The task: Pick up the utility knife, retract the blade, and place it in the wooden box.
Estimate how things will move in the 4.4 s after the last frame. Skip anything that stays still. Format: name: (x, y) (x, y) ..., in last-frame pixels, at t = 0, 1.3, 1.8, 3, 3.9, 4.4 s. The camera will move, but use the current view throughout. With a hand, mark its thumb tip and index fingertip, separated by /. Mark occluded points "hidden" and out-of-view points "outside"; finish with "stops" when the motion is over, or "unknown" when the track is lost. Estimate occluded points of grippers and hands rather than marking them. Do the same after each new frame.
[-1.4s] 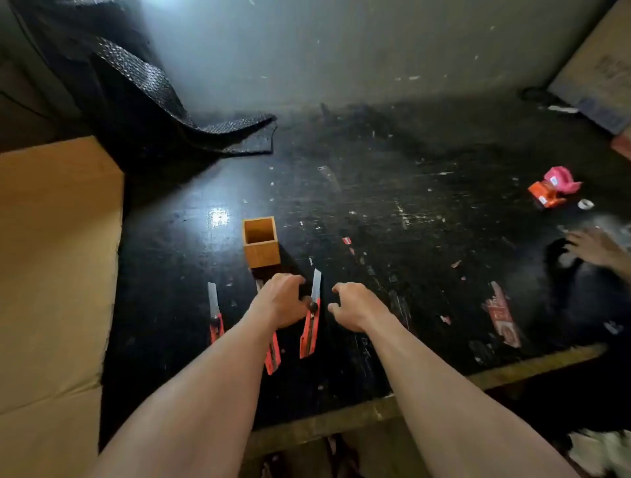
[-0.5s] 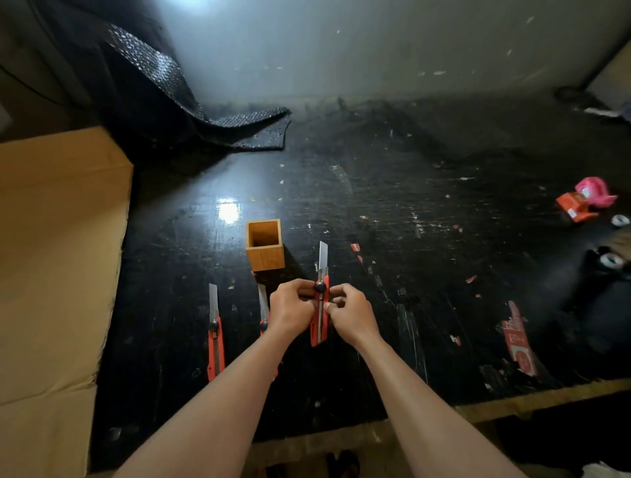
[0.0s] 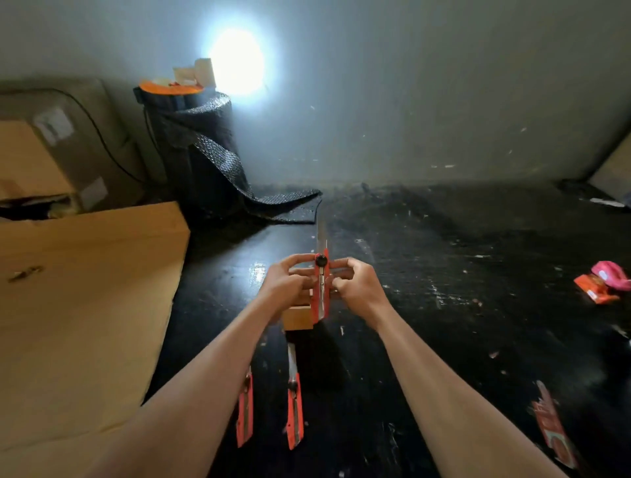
red utility knife: (321, 283) (301, 182) (298, 173) (295, 175) (298, 225) (301, 279)
left hand: (313, 285)/(320, 264) (292, 184)/(297, 159) (291, 174)/(292, 149) (288, 178)/(286, 152) (289, 228)/(290, 214) (303, 302)/(281, 278)
right hand: (333, 282)/(329, 270) (304, 191)/(300, 184) (303, 193)/(296, 184) (293, 200)/(299, 189) (297, 209)/(300, 209) (302, 267)/(301, 266)

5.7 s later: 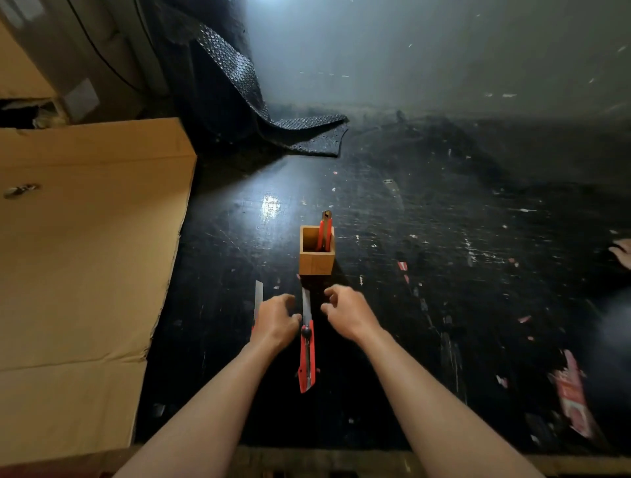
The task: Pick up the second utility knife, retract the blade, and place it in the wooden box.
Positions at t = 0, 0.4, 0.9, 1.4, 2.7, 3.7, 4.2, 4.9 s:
red utility knife: (307, 352) (308, 355) (317, 320) (336, 222) (333, 141) (333, 141) (326, 155) (322, 204)
left hand: (299, 314)/(294, 297) (305, 345)/(307, 329) (309, 303)/(312, 284) (316, 220)/(323, 187) (318, 149)/(322, 112) (321, 150)/(322, 112) (314, 167)/(318, 129) (318, 224)/(305, 199)
right hand: (322, 306)/(325, 288) (315, 352)/(311, 337) (318, 299)/(318, 289) (336, 202)/(338, 190) (333, 178)/(329, 161) (334, 181)/(327, 163) (322, 182)/(330, 163) (322, 187)/(327, 182)

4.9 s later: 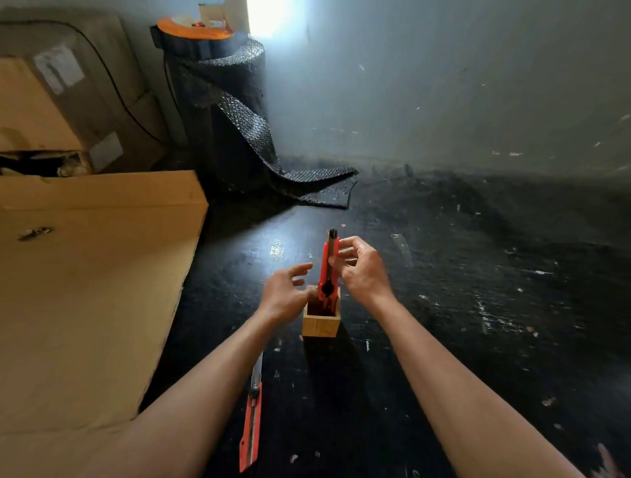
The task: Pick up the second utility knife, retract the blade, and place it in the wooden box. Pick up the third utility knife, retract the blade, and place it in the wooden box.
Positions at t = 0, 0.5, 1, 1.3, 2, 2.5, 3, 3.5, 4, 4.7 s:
red utility knife: (328, 271) (319, 298) stops
red utility knife: (251, 422) (251, 422) (251, 422) (251, 422) (249, 430) (260, 404) (299, 318) (352, 259) (355, 257) (349, 252)
left hand: (324, 291)/(311, 263) (317, 319)/(310, 288) (312, 317)/(306, 294) (289, 337)/(283, 315) (251, 430)/(253, 403) (260, 408)/(266, 377) (294, 318)/(300, 290) (329, 271)/(346, 230) (337, 259)/(346, 219) (332, 259)/(342, 216)
right hand: (329, 255)/(334, 249) (324, 292)/(321, 290) (324, 296)/(324, 290) (310, 322)/(310, 315) (254, 434)/(253, 419) (264, 410)/(269, 389) (313, 327)/(314, 297) (360, 220)/(358, 193) (360, 225)/(357, 208) (343, 280)/(342, 265)

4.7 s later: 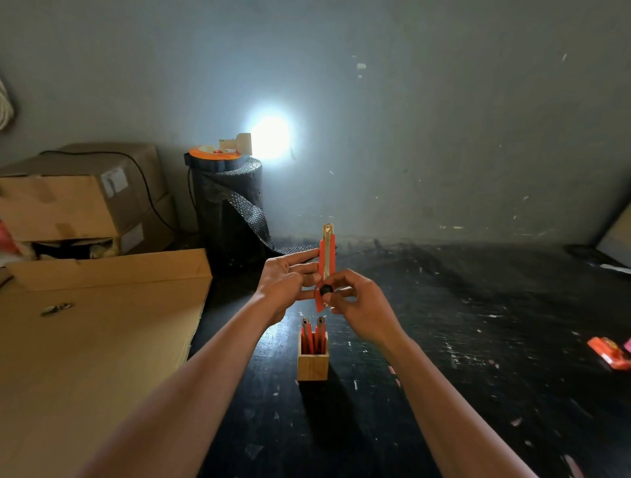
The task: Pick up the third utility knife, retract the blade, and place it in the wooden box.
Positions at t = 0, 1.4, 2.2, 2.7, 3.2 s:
red utility knife: (326, 267) (323, 254) (322, 271) (321, 305) (318, 326)
left hand: (317, 279)/(322, 254) (319, 267)/(321, 244) (314, 293)/(318, 268) (311, 339)/(299, 323) (307, 355)/(300, 335)
right hand: (326, 293)/(324, 283) (326, 281)/(322, 271) (321, 268)/(326, 255) (322, 305)/(323, 304) (321, 333)/(318, 333)

